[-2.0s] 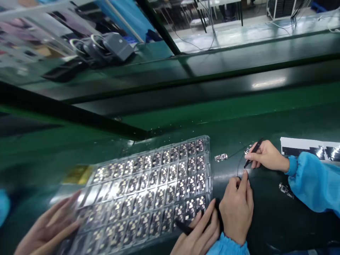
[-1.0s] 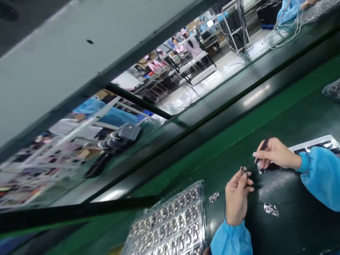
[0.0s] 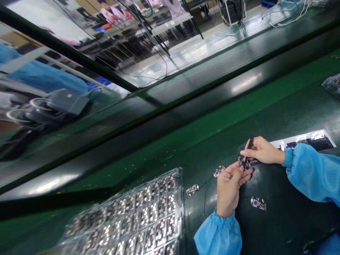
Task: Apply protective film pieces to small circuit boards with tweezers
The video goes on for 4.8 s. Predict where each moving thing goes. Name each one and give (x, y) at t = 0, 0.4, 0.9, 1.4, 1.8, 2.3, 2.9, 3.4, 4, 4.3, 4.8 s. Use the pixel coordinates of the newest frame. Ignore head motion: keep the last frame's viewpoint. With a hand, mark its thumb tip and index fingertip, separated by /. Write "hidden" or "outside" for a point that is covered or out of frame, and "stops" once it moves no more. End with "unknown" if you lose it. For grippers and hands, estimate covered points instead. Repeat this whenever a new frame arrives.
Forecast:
black tweezers: (249, 149) (248, 148) (247, 148) (247, 151) (247, 149) (250, 147) (251, 153) (251, 159) (250, 151) (251, 147) (252, 146)
small circuit board: (243, 162) (245, 161) (248, 160) (245, 162) (242, 162) (240, 162) (236, 165) (233, 167) (236, 164) (236, 162) (233, 162)
left hand: (245, 166)/(244, 162) (245, 168)/(243, 163) (247, 168)/(242, 163) (244, 167)/(241, 163) (244, 167)/(241, 162) (244, 166)/(239, 159) (237, 164)/(241, 161) (236, 163)/(238, 159) (241, 163)/(243, 159) (241, 163)/(239, 157) (239, 162)/(236, 159)
right hand: (238, 155)/(244, 156) (237, 156)/(244, 157) (236, 157)/(243, 157) (239, 160)/(243, 159) (239, 158)/(243, 158) (239, 156)/(244, 156) (243, 184)/(245, 181) (242, 165)/(239, 163) (239, 158)/(242, 157) (240, 151)/(245, 152) (241, 151)/(245, 151)

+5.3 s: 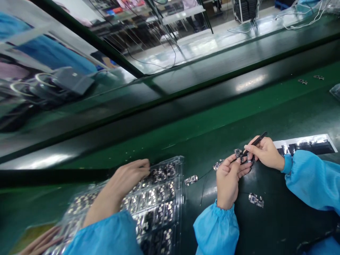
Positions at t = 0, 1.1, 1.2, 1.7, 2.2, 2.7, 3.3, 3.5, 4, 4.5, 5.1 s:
black tweezers: (254, 145) (289, 118) (310, 121) (328, 137) (293, 131) (295, 131) stops
small circuit board: (240, 155) (211, 123) (198, 111) (224, 105) stops
white backing sheet with black film pieces: (295, 147) (295, 147) (295, 147) (295, 147) (295, 147) (290, 144) (289, 145) stops
left hand: (243, 158)/(240, 155) (212, 134)/(210, 131) (198, 115)/(200, 115) (233, 159)/(237, 154) (275, 164)/(279, 154) (274, 160)/(280, 149) (274, 160)/(281, 149) (273, 161)/(283, 150) (274, 160)/(281, 150) stops
right hand: (244, 147)/(247, 148) (275, 120)/(270, 125) (298, 120)/(289, 126) (314, 144)/(309, 143) (284, 135)/(285, 134) (286, 135)/(288, 134) stops

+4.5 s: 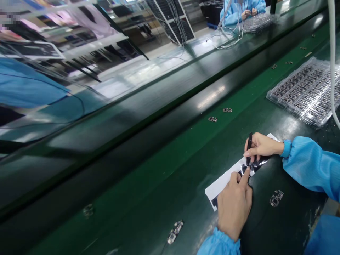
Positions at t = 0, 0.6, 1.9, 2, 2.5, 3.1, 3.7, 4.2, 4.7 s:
black tweezers: (249, 149) (250, 148) (247, 156) (248, 155) (252, 148) (256, 143) (241, 164) (239, 165) (239, 166)
small circuit board: (212, 119) (212, 119) (212, 119) (212, 119) (212, 119) (221, 150) (232, 192) (229, 190) (229, 189)
white backing sheet with black film pieces: (243, 172) (243, 172) (249, 170) stops
left hand: (243, 185)/(247, 169) (244, 184)/(248, 169) (240, 180)/(244, 184) (240, 179)/(243, 183) (190, 143)/(166, 144) (174, 137)/(169, 136) (231, 187)/(218, 180) stops
right hand: (242, 160)/(247, 156) (243, 159)/(247, 155) (237, 171)/(245, 167) (237, 168)/(244, 164) (243, 158)/(248, 157) (247, 151)/(250, 152) (229, 173)/(236, 169) (227, 172)/(233, 170) (226, 173)/(233, 170)

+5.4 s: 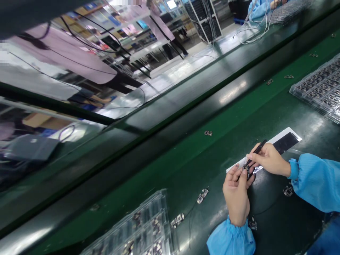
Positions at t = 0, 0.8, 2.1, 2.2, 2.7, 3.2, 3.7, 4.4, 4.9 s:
black tweezers: (255, 153) (256, 152) (268, 136) (272, 132) (276, 130) (279, 128) (263, 142) (261, 146) (260, 146)
small circuit board: (247, 170) (249, 170) (231, 159) (214, 144) (200, 149) (187, 153) (254, 157) (248, 157) (249, 157)
left hand: (245, 168)/(239, 166) (249, 171)/(242, 169) (231, 159)/(227, 155) (217, 143)/(213, 142) (183, 146)/(182, 150) (186, 150)/(189, 150) (254, 160)/(251, 156) (253, 159)/(251, 156) (249, 158)/(251, 157)
right hand: (244, 158)/(249, 157) (246, 155)/(249, 155) (256, 139)/(258, 143) (263, 132)/(263, 137) (267, 128)/(266, 135) (268, 129)/(267, 134) (254, 141)/(256, 144) (251, 146)/(254, 149) (251, 146)/(254, 149)

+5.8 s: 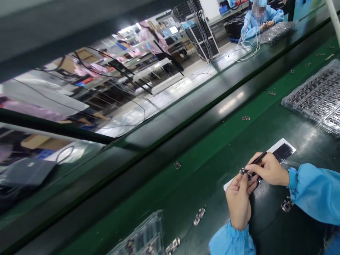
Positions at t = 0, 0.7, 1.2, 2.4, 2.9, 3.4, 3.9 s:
black tweezers: (256, 162) (262, 148) (262, 150) (251, 162) (249, 165) stops
small circuit board: (246, 173) (212, 166) hidden (152, 193) stops
left hand: (248, 173)/(248, 171) (214, 168)/(214, 167) unknown
right hand: (246, 167)/(247, 169) (252, 152)/(254, 152) (253, 156)/(257, 154) (244, 171)/(249, 164) (243, 176)/(249, 169) stops

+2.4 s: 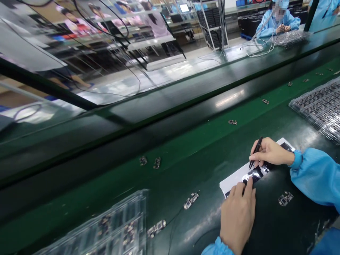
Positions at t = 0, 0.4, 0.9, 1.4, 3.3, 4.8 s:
black tweezers: (256, 153) (251, 157) (251, 157) (252, 157) (278, 136) (254, 157)
small circuit board: (233, 122) (233, 122) (233, 122) (233, 122) hidden (250, 170)
right hand: (248, 160)/(252, 155) (245, 166)/(249, 161) (245, 167)/(250, 162) (245, 167)/(250, 161) (272, 136)/(272, 140) (245, 158)/(251, 161)

